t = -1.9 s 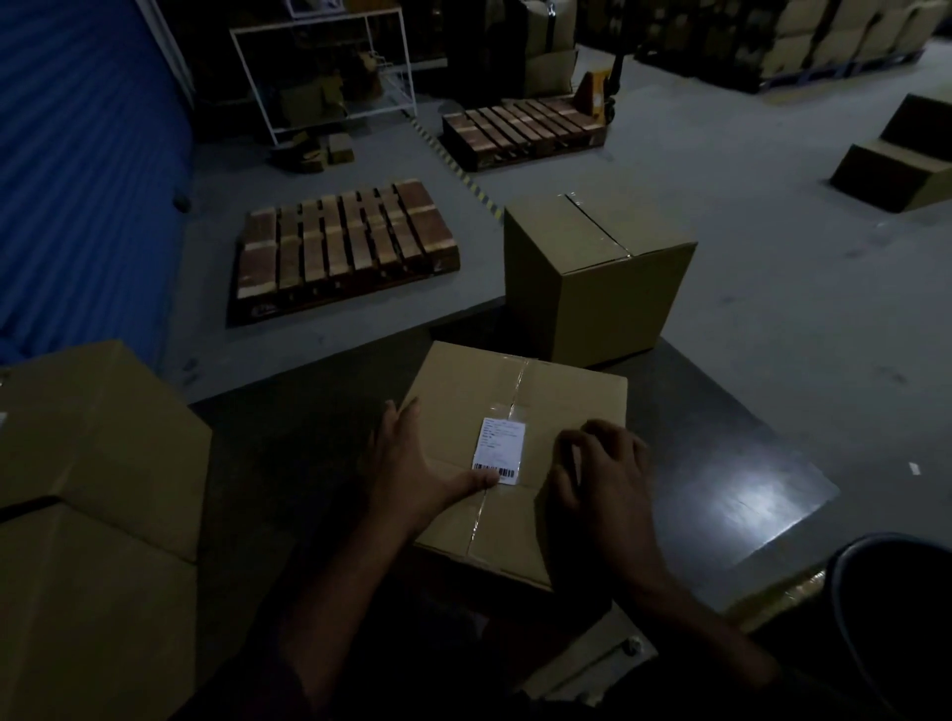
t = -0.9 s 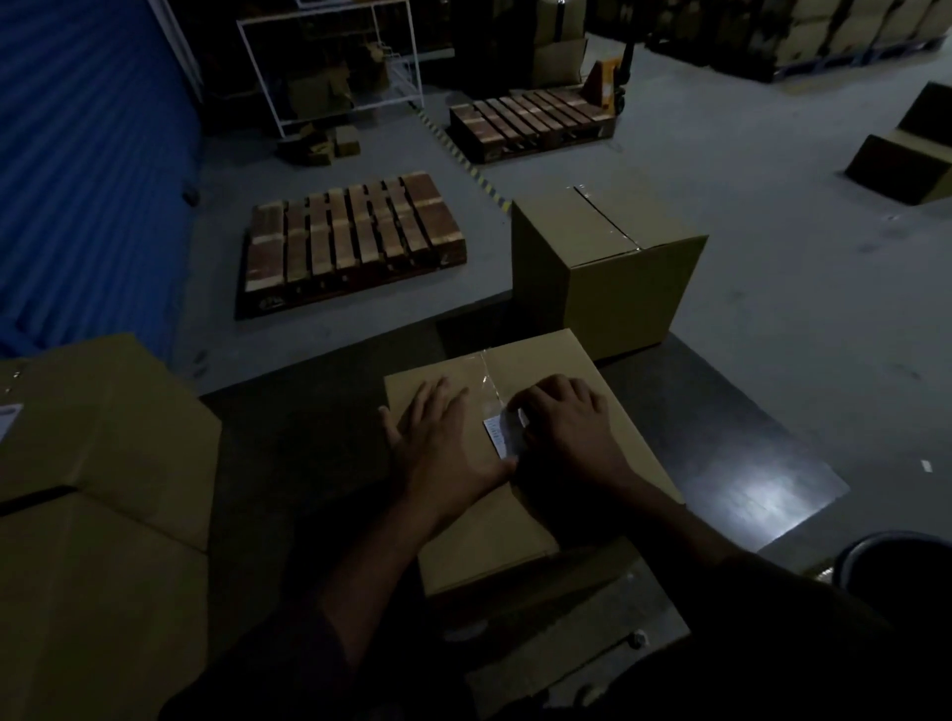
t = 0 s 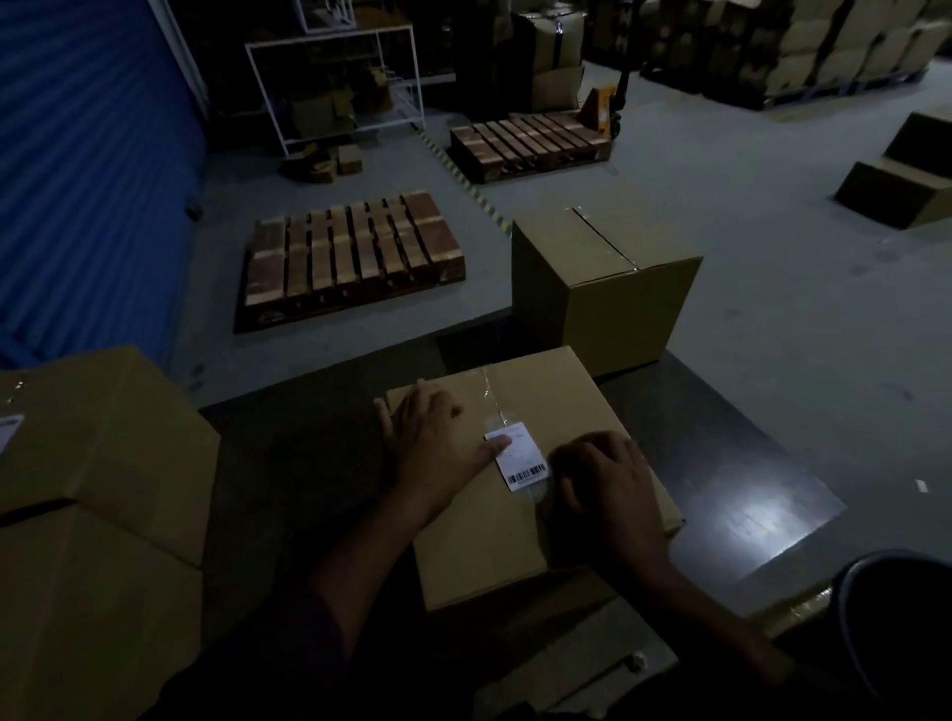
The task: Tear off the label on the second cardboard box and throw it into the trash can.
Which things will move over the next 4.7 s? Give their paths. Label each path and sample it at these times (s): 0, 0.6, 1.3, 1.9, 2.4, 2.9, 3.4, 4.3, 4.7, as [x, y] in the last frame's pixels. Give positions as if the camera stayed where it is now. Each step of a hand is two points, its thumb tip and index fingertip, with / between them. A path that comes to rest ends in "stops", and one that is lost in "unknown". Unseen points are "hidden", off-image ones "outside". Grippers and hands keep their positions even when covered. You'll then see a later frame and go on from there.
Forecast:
taped brown cardboard box: [521, 491] [507, 504] [506, 509] [505, 505] [505, 506] [501, 504] [493, 494] [486, 501] [493, 495]
left hand: [511, 427]/[460, 396] [497, 443]/[404, 386] [508, 445]/[430, 387] [512, 448]/[430, 389] [512, 449]/[430, 390] [504, 446]/[419, 392] [485, 446]/[389, 389] [499, 449]/[417, 389] [436, 432]/[394, 391]
right hand: [560, 473]/[557, 455] [537, 435]/[531, 431] [506, 444]/[508, 427] [514, 445]/[516, 431] [524, 449]/[527, 440] [557, 478]/[563, 450] [517, 448]/[521, 427] [521, 446]/[527, 437] [551, 473]/[555, 446]

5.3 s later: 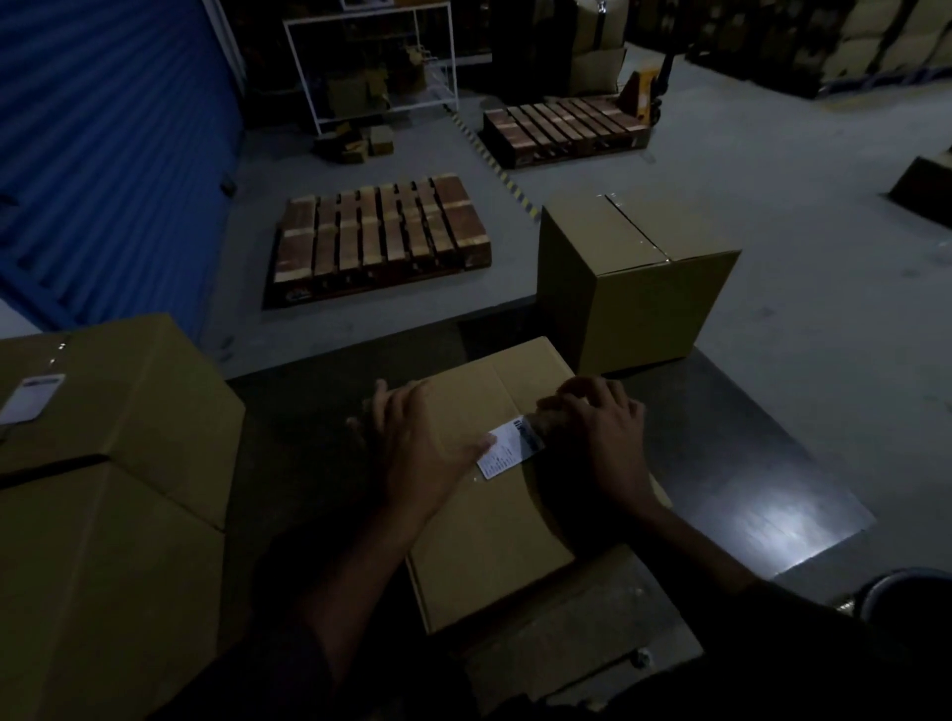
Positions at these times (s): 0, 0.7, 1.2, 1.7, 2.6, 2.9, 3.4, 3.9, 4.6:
taped brown cardboard box: [509, 483] [508, 485] [508, 485] [508, 484] [493, 498] [490, 505] [488, 503] [484, 491] [509, 490]
left hand: [499, 428]/[428, 379] [513, 449]/[452, 386] [515, 449]/[452, 386] [513, 449]/[451, 386] [471, 442]/[387, 404] [511, 445]/[426, 375] [511, 445]/[428, 377] [479, 424]/[412, 382] [463, 456]/[419, 457]
right hand: [537, 440]/[545, 404] [535, 432]/[536, 421] [539, 431]/[537, 419] [541, 434]/[540, 424] [562, 442]/[550, 410] [528, 440]/[524, 417] [538, 430]/[546, 420] [554, 454]/[555, 427] [513, 410]/[503, 402]

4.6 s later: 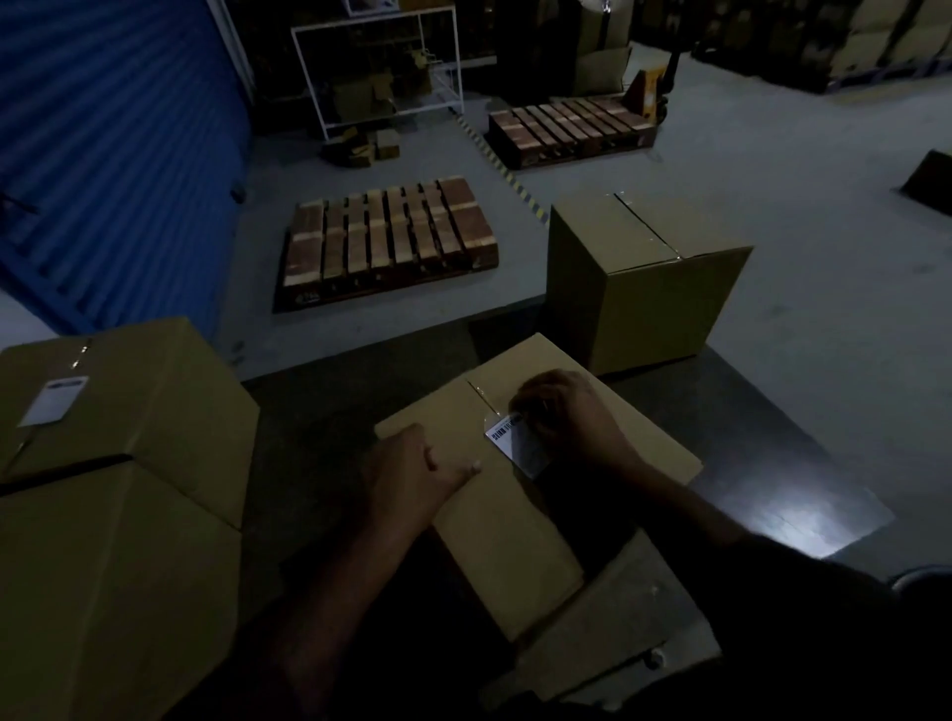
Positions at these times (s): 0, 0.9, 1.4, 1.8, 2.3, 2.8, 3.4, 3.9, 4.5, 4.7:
white barcode label: [516, 443] [505, 432] [505, 433] [505, 434] [506, 434] [501, 432] [497, 431] [497, 431] [530, 433] [546, 462]
left hand: [478, 454]/[434, 455] [470, 407]/[454, 400] [471, 408]/[457, 400] [473, 407]/[456, 399] [480, 407]/[457, 401] [475, 408]/[457, 403] [474, 408]/[456, 405] [461, 404]/[454, 398] [465, 405]/[459, 403] [476, 409]/[464, 405]
right hand: [526, 409]/[516, 400] [533, 402]/[535, 413] [534, 402]/[536, 409] [531, 409]/[528, 407] [533, 406]/[527, 408] [527, 404]/[528, 404] [531, 401]/[525, 402] [500, 430]/[525, 407] [549, 441]/[549, 412] [590, 442]/[581, 439]

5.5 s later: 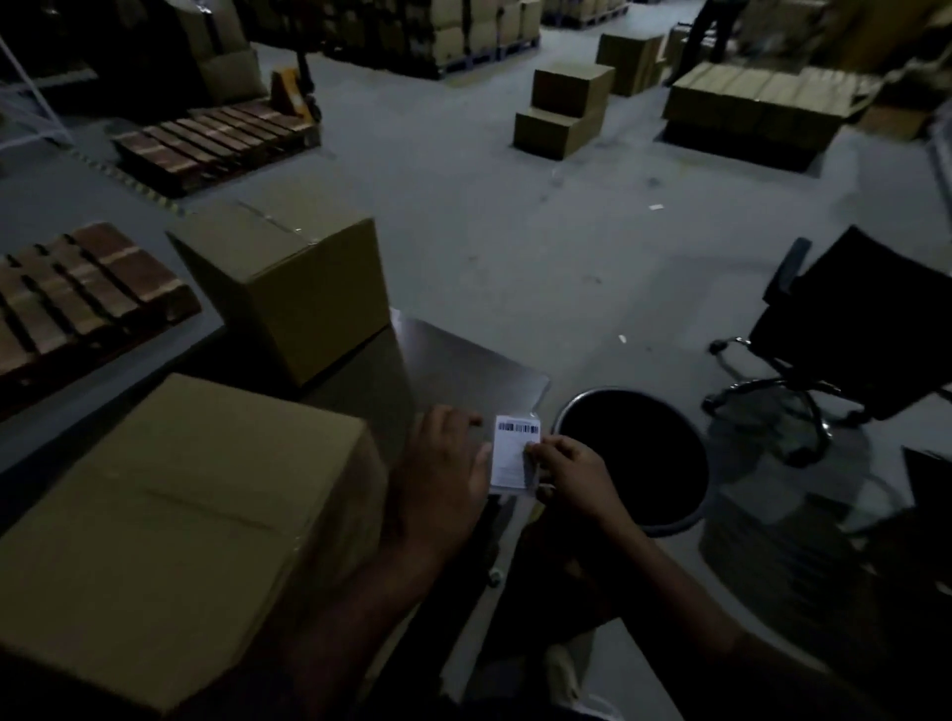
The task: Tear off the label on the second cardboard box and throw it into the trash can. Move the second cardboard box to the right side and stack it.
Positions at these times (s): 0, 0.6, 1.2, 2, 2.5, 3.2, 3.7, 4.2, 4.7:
taped brown cardboard box: [186, 543] [186, 543] [186, 543] [277, 520] [206, 463] [123, 357] [171, 367] [177, 357] [172, 333]
white barcode label: [515, 452] [639, 473] hidden hidden hidden hidden hidden hidden hidden
left hand: [482, 438]/[475, 420] [594, 454]/[584, 435] [300, 426]/[281, 412] [115, 543]/[55, 539] outside outside [58, 339]/[26, 354] [65, 332]/[2, 349] outside
right hand: [528, 444]/[526, 448] [643, 457]/[645, 476] [325, 423]/[317, 424] [245, 469]/[246, 449] [226, 389]/[251, 356] [169, 304]/[166, 244] [216, 305]/[208, 279] [205, 302]/[205, 270] outside

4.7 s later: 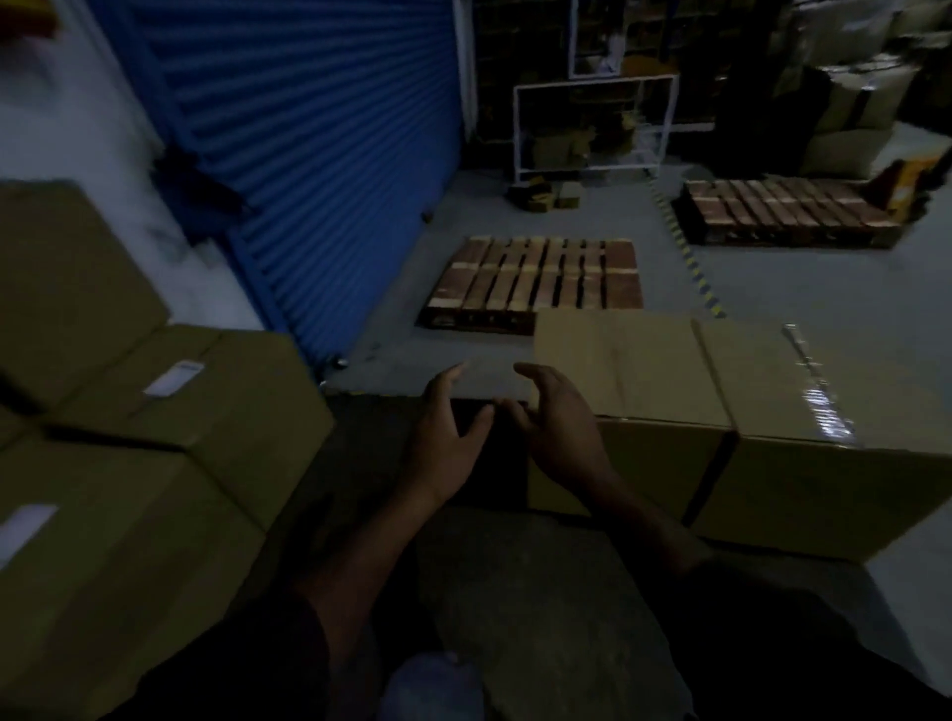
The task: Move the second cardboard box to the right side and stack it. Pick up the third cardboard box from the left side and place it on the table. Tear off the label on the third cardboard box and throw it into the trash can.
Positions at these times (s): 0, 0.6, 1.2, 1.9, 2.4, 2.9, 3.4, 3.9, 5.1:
taped brown cardboard box: [104, 565] [104, 565] [128, 564] [276, 580] [527, 655] [599, 637] [598, 636] [607, 673] [599, 661]
left hand: [491, 401]/[466, 357] [128, 430]/[97, 402] [26, 509]/outside [165, 516]/[161, 513] [507, 616]/[443, 509] [604, 590]/[592, 461] [563, 581]/[523, 497] [630, 632]/[609, 502] [599, 621]/[579, 499]
right hand: [502, 393]/[519, 360] [125, 437]/[160, 396] [91, 527]/[138, 486] [262, 544]/[319, 489] [587, 669]/[665, 625] outside/[695, 702] [638, 589]/[696, 572] [646, 660]/[671, 627] [586, 613]/[614, 584]

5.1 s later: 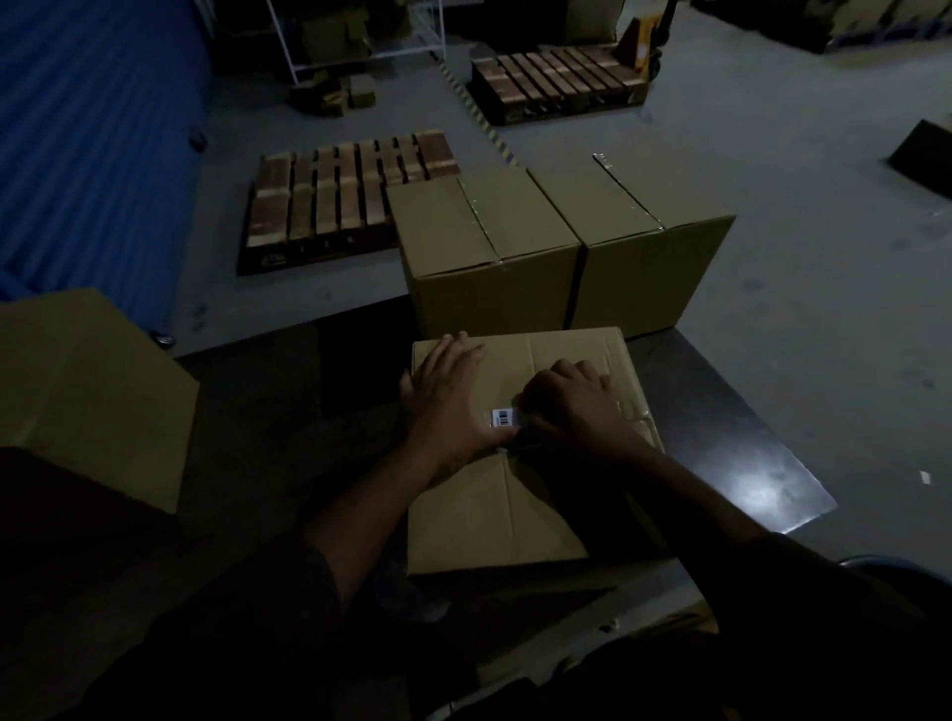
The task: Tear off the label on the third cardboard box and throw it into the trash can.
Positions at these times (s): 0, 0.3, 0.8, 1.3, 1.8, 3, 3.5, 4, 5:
taped brown cardboard box: [528, 458] [529, 458] [528, 458] [528, 459] [529, 460] [524, 459] [528, 451] [508, 446] [540, 461]
left hand: [524, 415]/[479, 336] [524, 414]/[479, 336] [524, 410]/[482, 333] [525, 409]/[483, 334] [527, 416]/[481, 336] [534, 422]/[482, 338] [510, 368]/[469, 327] [462, 425]/[386, 375] [524, 417]/[463, 329]
right hand: [514, 411]/[526, 386] [512, 409]/[514, 392] [513, 404]/[518, 388] [515, 401]/[507, 392] [543, 392]/[541, 390] [574, 406]/[578, 389] [604, 481]/[604, 444] [590, 351]/[593, 343] [529, 398]/[530, 383]

